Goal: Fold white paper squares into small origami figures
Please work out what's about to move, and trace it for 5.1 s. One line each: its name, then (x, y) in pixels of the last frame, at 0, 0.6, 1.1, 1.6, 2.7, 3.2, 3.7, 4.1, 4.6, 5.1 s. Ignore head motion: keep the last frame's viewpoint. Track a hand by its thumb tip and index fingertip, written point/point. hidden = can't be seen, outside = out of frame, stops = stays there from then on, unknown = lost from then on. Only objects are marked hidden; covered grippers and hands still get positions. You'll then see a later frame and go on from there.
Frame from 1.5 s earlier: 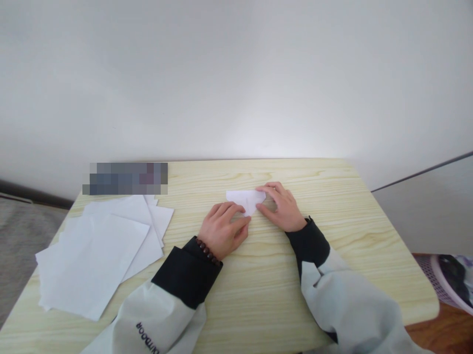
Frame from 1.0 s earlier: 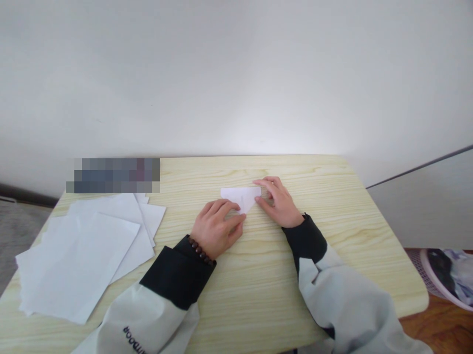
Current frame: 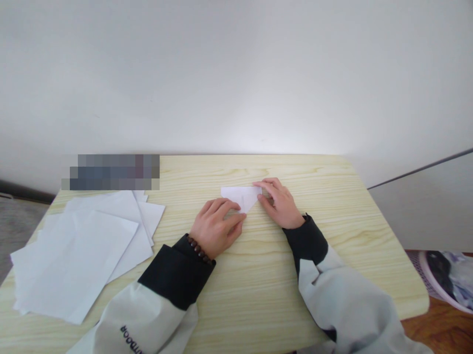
small folded white paper: (241, 198) (243, 205) (244, 207) (241, 208) (242, 209) stops
left hand: (241, 220)/(247, 219) (237, 212)/(235, 196) (237, 213)/(235, 195) (231, 209)/(235, 197) (234, 212)/(239, 206) (234, 212)/(239, 209) (234, 212)/(238, 210) (234, 217)/(238, 211) (228, 214)/(232, 212) (234, 210)/(229, 213)
right hand: (259, 196)/(253, 185) (248, 210)/(248, 193) (249, 207)/(247, 194) (248, 210)/(245, 198) (250, 211)/(243, 209) (249, 214)/(243, 209) (249, 214)/(242, 208) (249, 214)/(243, 209) (257, 214)/(249, 209) (248, 209)/(252, 208)

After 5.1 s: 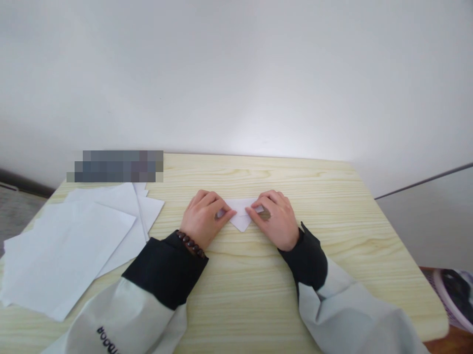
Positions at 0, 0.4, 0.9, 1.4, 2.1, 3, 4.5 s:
left hand: (234, 210)/(229, 212) (235, 210)/(236, 209) (234, 211)/(235, 210) (231, 213)/(242, 210) (225, 209)/(225, 212) (217, 212)/(216, 215) (225, 212)/(222, 193)
right hand: (248, 209)/(252, 209) (251, 205)/(254, 203) (272, 206)/(261, 196) (252, 206)/(254, 198) (251, 205)/(252, 201) (253, 205)/(254, 201) (252, 207)/(253, 205)

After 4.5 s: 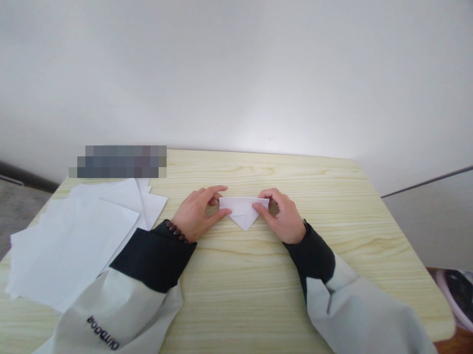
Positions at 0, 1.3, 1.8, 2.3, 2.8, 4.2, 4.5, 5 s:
left hand: (229, 210)/(226, 191) (228, 205)/(226, 202) (228, 205)/(225, 198) (231, 210)/(229, 210) (226, 208)/(234, 211) (231, 212)/(232, 210) (230, 210)/(231, 207) (229, 206)/(230, 203)
right hand: (257, 205)/(257, 203) (260, 205)/(260, 206) (261, 205)/(261, 206) (262, 208)/(262, 203) (265, 209)/(263, 208) (252, 210)/(247, 207) (252, 210)/(246, 208) (254, 206)/(247, 201)

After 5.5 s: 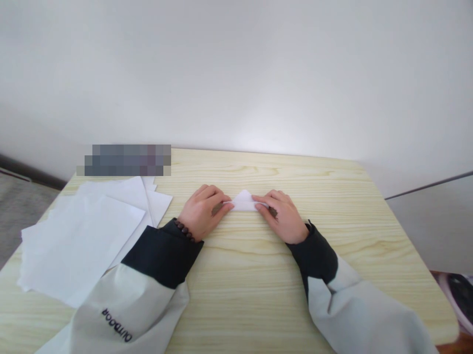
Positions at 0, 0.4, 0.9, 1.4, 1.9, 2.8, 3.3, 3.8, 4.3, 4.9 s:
left hand: (233, 204)/(231, 203) (234, 206)/(233, 204) (231, 204)/(235, 199) (232, 204)/(234, 200) (231, 204)/(234, 199) (230, 204)/(230, 202) (230, 204)/(231, 200) (231, 203)/(236, 201) (239, 210)/(240, 202) (236, 206)/(242, 206)
right hand: (257, 206)/(251, 200) (256, 206)/(250, 200) (257, 204)/(250, 200) (257, 204)/(250, 199) (259, 205)/(246, 201) (273, 208)/(255, 215) (281, 208)/(268, 217) (263, 213)/(257, 204) (259, 207)/(255, 205) (252, 208)/(247, 206)

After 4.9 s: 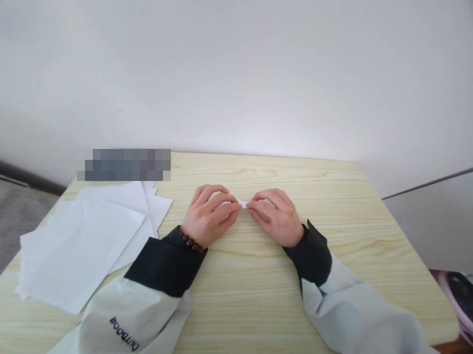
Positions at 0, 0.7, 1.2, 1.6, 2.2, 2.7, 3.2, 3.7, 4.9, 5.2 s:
small folded white paper: (243, 204) (243, 205) (254, 198) (243, 204) (239, 204) (241, 206) (236, 206) (238, 207) (242, 201) (244, 200)
left hand: (236, 208)/(242, 208) (231, 207)/(238, 208) (217, 197)/(224, 197) (227, 205)/(229, 190) (234, 211)/(235, 189) (234, 209)/(235, 201) (233, 208)/(233, 203) (239, 216)/(236, 206) (230, 204)/(238, 204) (231, 204)/(238, 204)
right hand: (252, 210)/(247, 208) (252, 210)/(248, 210) (266, 203)/(261, 202) (255, 209)/(251, 211) (252, 207)/(252, 202) (254, 211)/(252, 212) (258, 207)/(253, 202) stops

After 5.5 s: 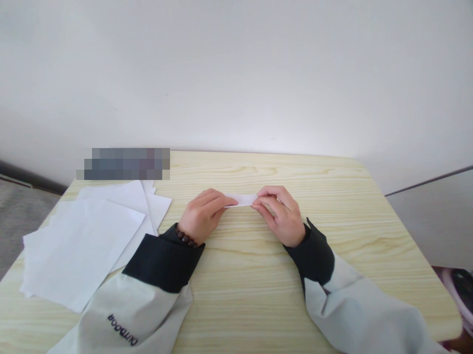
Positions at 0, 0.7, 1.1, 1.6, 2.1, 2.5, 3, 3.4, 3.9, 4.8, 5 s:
small folded white paper: (242, 201) (241, 198) (241, 197) (238, 197) (235, 213) (230, 226) (224, 234) (224, 235) (227, 234) (227, 238) (227, 239)
left hand: (230, 204)/(237, 205) (231, 202)/(234, 195) (231, 202)/(231, 199) (232, 204)/(230, 197) (240, 217)/(240, 211) (243, 215)/(243, 214) (241, 217)/(240, 221) (242, 217)/(242, 221) (244, 221)/(244, 223) stops
right hand: (256, 206)/(254, 205) (259, 204)/(254, 203) (259, 201)/(256, 201) (261, 198)/(263, 190) (260, 202)/(255, 203) (252, 215)/(250, 212) (251, 226)/(246, 224) (250, 227)/(245, 227) (250, 222)/(250, 226) (252, 226)/(252, 233) (255, 226)/(252, 233)

